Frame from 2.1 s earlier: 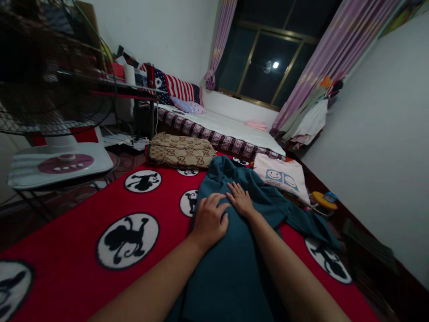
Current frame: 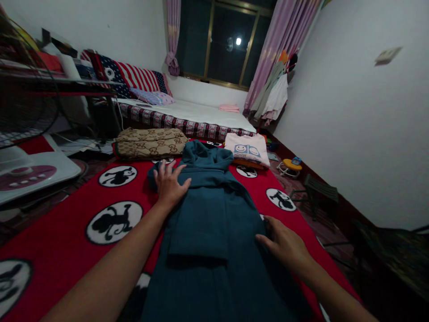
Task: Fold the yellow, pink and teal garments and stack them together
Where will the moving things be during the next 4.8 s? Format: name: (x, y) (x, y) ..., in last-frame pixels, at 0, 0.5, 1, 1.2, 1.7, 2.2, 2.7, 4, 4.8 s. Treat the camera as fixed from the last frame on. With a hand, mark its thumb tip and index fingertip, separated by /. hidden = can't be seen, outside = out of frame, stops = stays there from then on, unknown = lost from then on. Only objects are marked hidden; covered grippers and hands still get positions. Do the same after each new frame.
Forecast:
teal jacket: (213, 228) (212, 229) (204, 225) (203, 220) (212, 220) (212, 223) (217, 213) (212, 231) (204, 229)
left hand: (188, 178)/(186, 166) (188, 188)/(186, 189) (190, 199)/(191, 199) (190, 201)/(192, 200) (187, 196)/(192, 196) (186, 195)/(188, 189) (202, 174)/(199, 166) (190, 200)/(192, 202) (174, 308)/(172, 305)
right hand: (259, 234)/(262, 218) (260, 233)/(256, 220) (192, 189)/(187, 174) (174, 190)/(175, 166) (260, 146)/(257, 136) (211, 200)/(214, 189) (187, 253)/(190, 218) (237, 180)/(236, 174) (219, 190)/(212, 184)

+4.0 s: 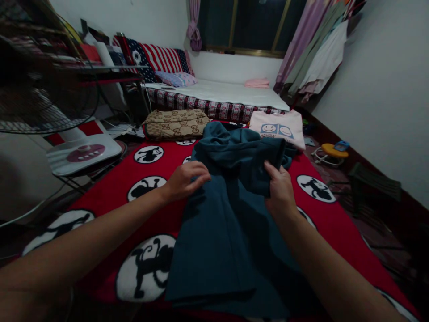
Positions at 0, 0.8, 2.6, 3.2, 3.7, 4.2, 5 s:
teal jacket: (231, 210) (224, 207) (229, 184) (234, 190) (233, 195) (236, 193) (225, 207)
left hand: (210, 178)/(213, 181) (194, 269)/(193, 266) (224, 144)/(220, 134) (223, 162)/(219, 151) (223, 165)/(219, 154) (232, 168)/(233, 171) (211, 162)/(218, 148)
right hand: (263, 161)/(262, 155) (241, 169)/(234, 163) (179, 224)/(184, 217) (206, 209)/(200, 204) (277, 153)/(293, 146) (323, 130)/(313, 130) (279, 227)/(283, 205)

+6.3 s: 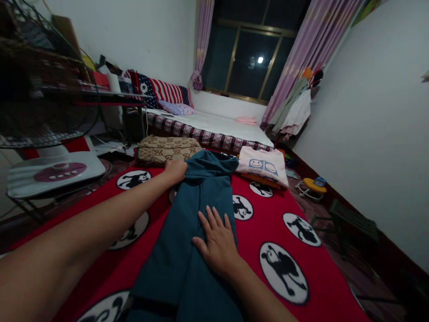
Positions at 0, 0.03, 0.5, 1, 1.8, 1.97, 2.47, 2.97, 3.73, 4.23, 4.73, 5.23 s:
teal jacket: (196, 228) (195, 226) (199, 212) (207, 209) (208, 210) (209, 210) (209, 210) (210, 213) (208, 209) (207, 215) (196, 229) (195, 235)
right hand: (191, 240)/(197, 213) (191, 240)/(197, 213) (201, 231)/(204, 214) (237, 167)/(231, 154) (241, 167)/(230, 162) (236, 169)/(230, 166) (232, 164)/(236, 163) (236, 163)/(239, 163) unknown

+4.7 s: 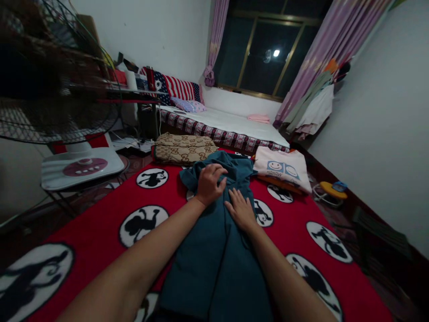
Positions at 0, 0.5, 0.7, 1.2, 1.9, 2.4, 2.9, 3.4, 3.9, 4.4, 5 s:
teal jacket: (214, 233) (212, 238) (215, 239) (228, 247) (224, 251) (225, 231) (227, 214) (227, 209) (229, 207) (231, 210) (228, 212)
left hand: (225, 178)/(225, 173) (184, 187)/(190, 178) (189, 170)/(197, 167) (242, 262)/(244, 251) (211, 250)/(232, 249) (241, 212)/(243, 207) (241, 216)/(243, 203) (242, 217)/(244, 205) (220, 190)/(216, 174) (224, 195)/(228, 192) (216, 189)/(209, 176)
right hand: (226, 202)/(228, 190) (225, 201)/(229, 191) (230, 199)/(231, 190) (260, 193)/(250, 193) (244, 199)/(240, 192) (248, 204)/(242, 197) (241, 175)/(241, 170) (235, 162)/(234, 159) (240, 160)/(239, 164) (231, 155)/(235, 152) (224, 165)/(224, 157)

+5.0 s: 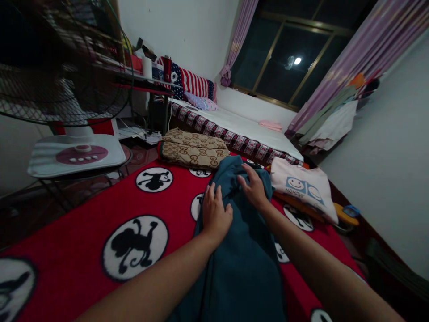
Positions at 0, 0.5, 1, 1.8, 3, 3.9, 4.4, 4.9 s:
teal jacket: (238, 234) (233, 273) (234, 290) outside (237, 241) (230, 231) (231, 228) (227, 229)
left hand: (227, 204)/(220, 186) (221, 200)/(224, 188) (185, 242)/(208, 233) outside (212, 208)/(206, 193) (239, 198)/(235, 183) (216, 178)/(216, 171) unknown
right hand: (238, 176)/(239, 165) (269, 239)/(257, 225) (289, 302)/(283, 271) outside unknown

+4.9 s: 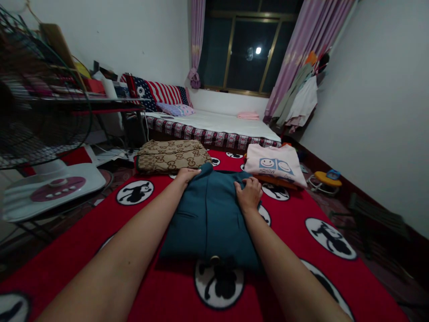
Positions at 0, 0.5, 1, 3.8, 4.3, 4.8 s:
teal jacket: (214, 219) (216, 220) (217, 219) (226, 214) (218, 189) (237, 242)

